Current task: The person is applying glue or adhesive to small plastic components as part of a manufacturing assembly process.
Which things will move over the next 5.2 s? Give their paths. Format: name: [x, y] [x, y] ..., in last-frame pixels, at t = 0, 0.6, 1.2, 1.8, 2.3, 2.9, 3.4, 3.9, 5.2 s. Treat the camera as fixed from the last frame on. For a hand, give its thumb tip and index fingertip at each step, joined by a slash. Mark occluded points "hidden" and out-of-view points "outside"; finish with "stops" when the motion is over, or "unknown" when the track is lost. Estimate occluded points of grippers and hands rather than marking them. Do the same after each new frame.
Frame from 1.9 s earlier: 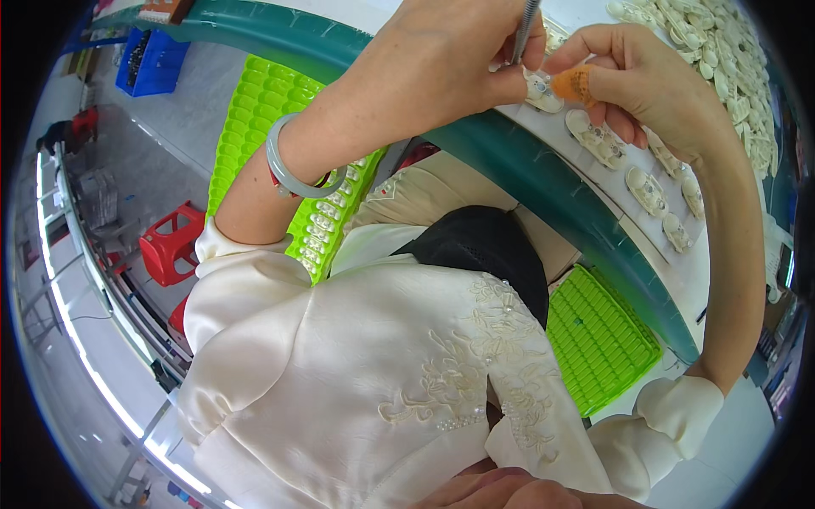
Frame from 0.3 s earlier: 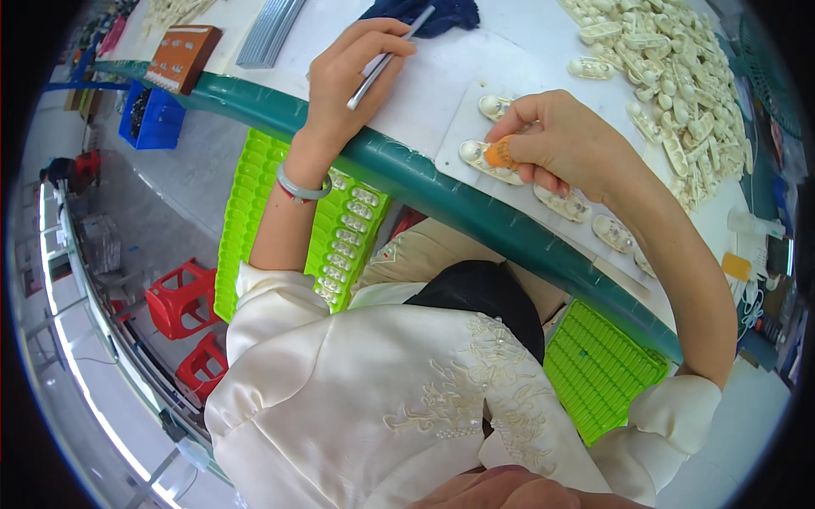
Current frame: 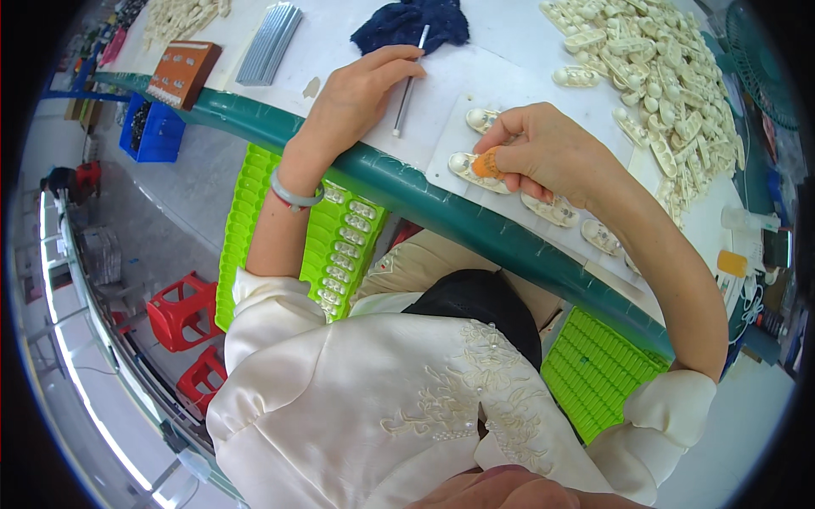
amber glue squeeze bottle: [731, 262] [731, 262] [731, 262] [731, 262] [732, 256] [650, 202] [578, 186] [575, 183] [572, 196]
left hand: [386, 81]/[417, 71] [455, 187]/[466, 165] [424, 183]/[427, 159] [443, 208]/[437, 159] [451, 219]/[448, 171] [469, 221]/[464, 174] [470, 221]/[462, 171] [470, 218]/[463, 171] [459, 227]/[464, 175]
right hand: [493, 162]/[487, 161] [493, 161]/[488, 162] [708, 279]/[721, 273] [742, 294]/[747, 281] [745, 282]/[735, 233] [646, 188]/[648, 154] [546, 170]/[582, 145] [536, 172]/[575, 143] [541, 182]/[576, 155]

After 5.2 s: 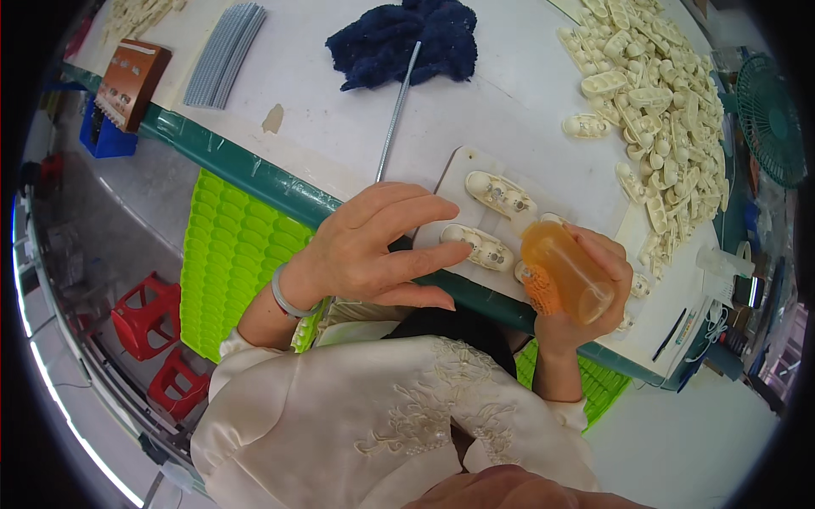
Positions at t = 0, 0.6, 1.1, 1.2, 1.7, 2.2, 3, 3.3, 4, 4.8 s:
amber glue squeeze bottle: [567, 270] [571, 299] [568, 298] [569, 302] [564, 297] [570, 304] [599, 324] [590, 313] [588, 317] [594, 319]
left hand: [446, 297]/[457, 248] [445, 297]/[458, 249] [468, 194]/[471, 161] [500, 180]/[508, 161] [514, 197]/[524, 190] [503, 190]/[519, 191] [500, 184]/[515, 187] [502, 186]/[513, 185] [518, 194]/[524, 192] [502, 188]/[517, 192]
right hand: [539, 259]/[583, 239] [531, 285]/[591, 276] [539, 287]/[593, 277] [538, 290]/[593, 282] [531, 287]/[592, 276] [535, 292]/[596, 282] [578, 306]/[624, 299] [564, 297]/[613, 290] [560, 308]/[612, 297] [570, 307]/[618, 299]

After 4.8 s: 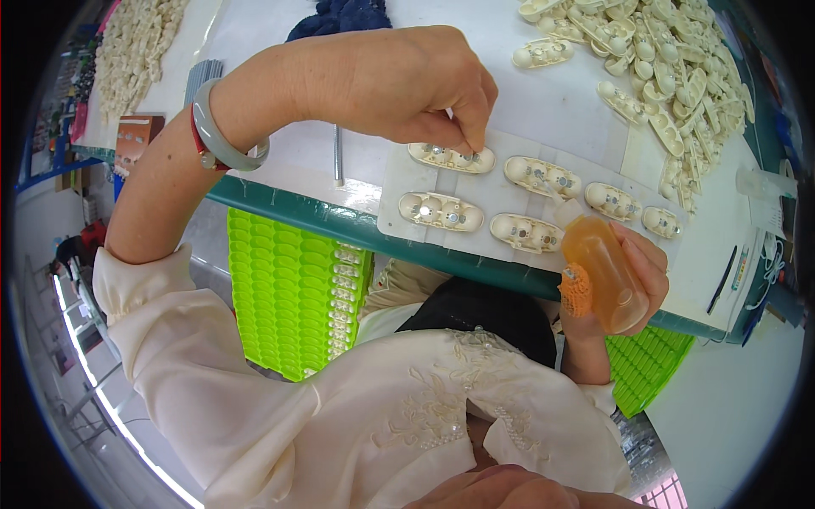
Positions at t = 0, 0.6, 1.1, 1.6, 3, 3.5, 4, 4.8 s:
amber glue squeeze bottle: [604, 272] [593, 267] [617, 289] [610, 287] [639, 291] [649, 296] [656, 298] [657, 297]
left hand: [452, 145]/[473, 144] [435, 58]/[463, 39] [397, 13]/outside unknown
right hand: [570, 262]/[627, 243] [552, 255]/[613, 243] [576, 280]/[639, 267] [564, 274]/[629, 264] [610, 279]/[664, 276] [628, 287]/[669, 277] [629, 284]/[671, 278] [642, 283]/[673, 277]

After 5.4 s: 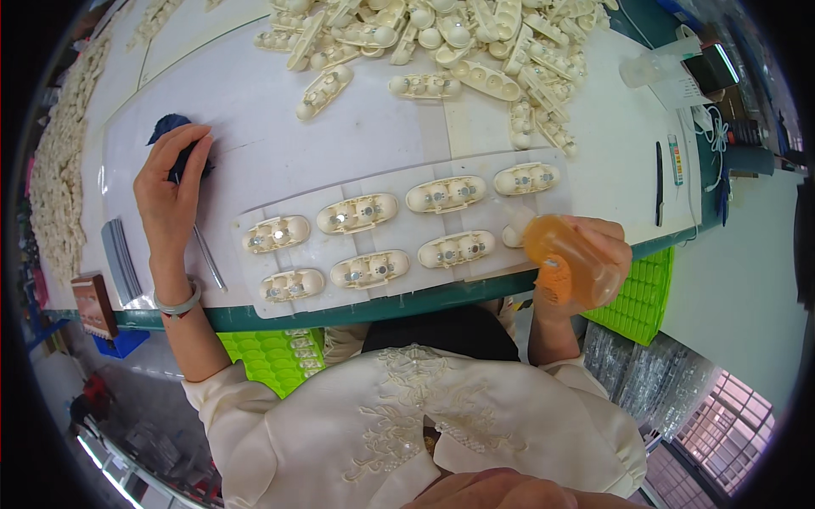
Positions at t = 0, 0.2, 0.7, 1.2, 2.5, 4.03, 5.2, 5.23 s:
amber glue squeeze bottle: [569, 258] [602, 258] [595, 250] [598, 248] [524, 325] [413, 331] [470, 331] [470, 330]
left hand: [201, 144]/[200, 131] [193, 143]/[190, 129] [172, 143]/[173, 126] [171, 144]/[172, 127] [189, 128]/[185, 111] [194, 132]/[193, 120] [201, 130]/[198, 120] [201, 131]/[199, 121]
right hand: [533, 251]/[585, 227] [580, 243]/[618, 230] [568, 239]/[607, 220] [576, 236]/[609, 221] [484, 331]/[545, 311] [390, 347]/[413, 312] [449, 341]/[477, 314] [451, 340]/[478, 313]

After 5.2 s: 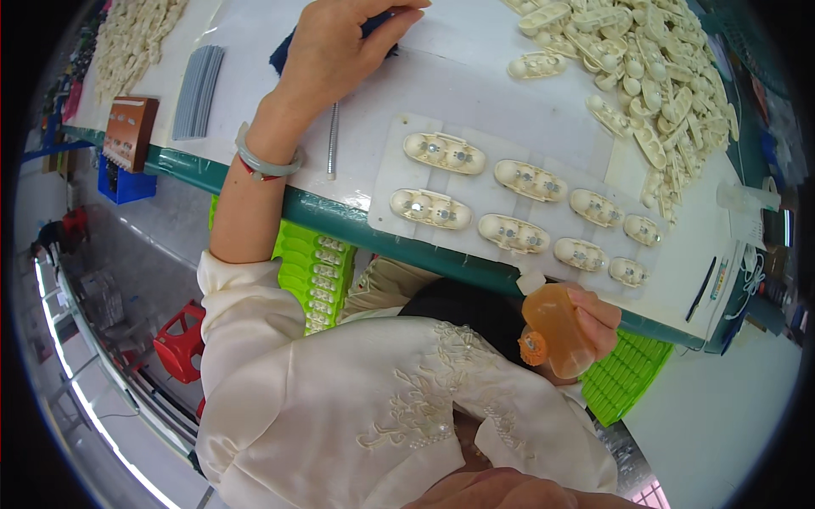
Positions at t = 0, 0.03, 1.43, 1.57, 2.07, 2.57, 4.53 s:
amber glue squeeze bottle: [558, 328] [556, 328] [569, 328] [566, 328] [565, 325] [575, 326] [620, 330]
left hand: [411, 14]/[415, 4] [410, 15]/[414, 5] [404, 18]/[413, 4] [403, 19]/[410, 5] [403, 17]/[412, 4] [401, 15]/[408, 3] [405, 4]/outside
right hand: [529, 331]/[574, 316] [531, 330]/[575, 315] [544, 336]/[584, 316] [544, 331]/[582, 314] [541, 328]/[583, 311] [554, 324]/[592, 313] [614, 346]/[633, 313]

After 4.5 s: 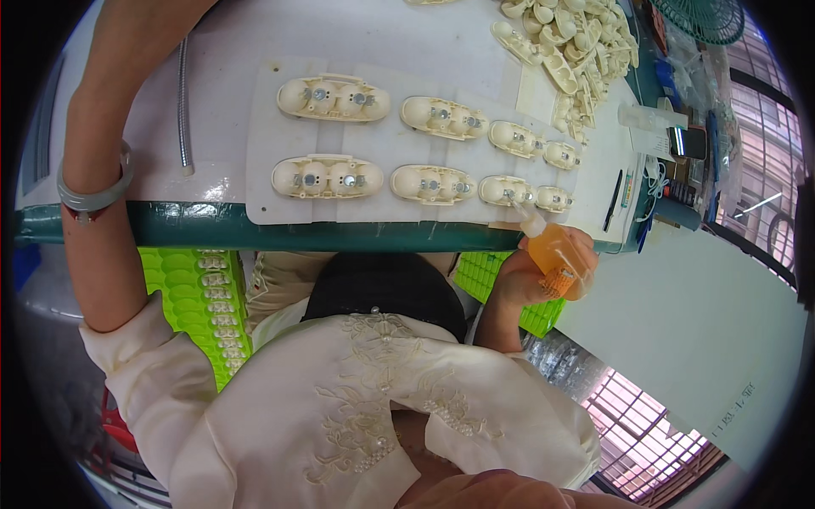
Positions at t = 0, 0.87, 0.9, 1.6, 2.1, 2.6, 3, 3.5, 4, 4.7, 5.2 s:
amber glue squeeze bottle: [560, 260] [554, 255] [553, 256] [554, 259] [558, 260] [576, 262] [570, 264] [570, 268] [574, 265] stops
right hand: [562, 278]/[566, 239] [547, 251]/[559, 231] [540, 252]/[558, 231] [533, 253]/[556, 241] [540, 253]/[563, 239] [576, 257]/[582, 249] [557, 253]/[574, 249] [553, 243]/[578, 253] [571, 253]/[579, 249] [584, 261]/[584, 246] [569, 239]/[587, 246]

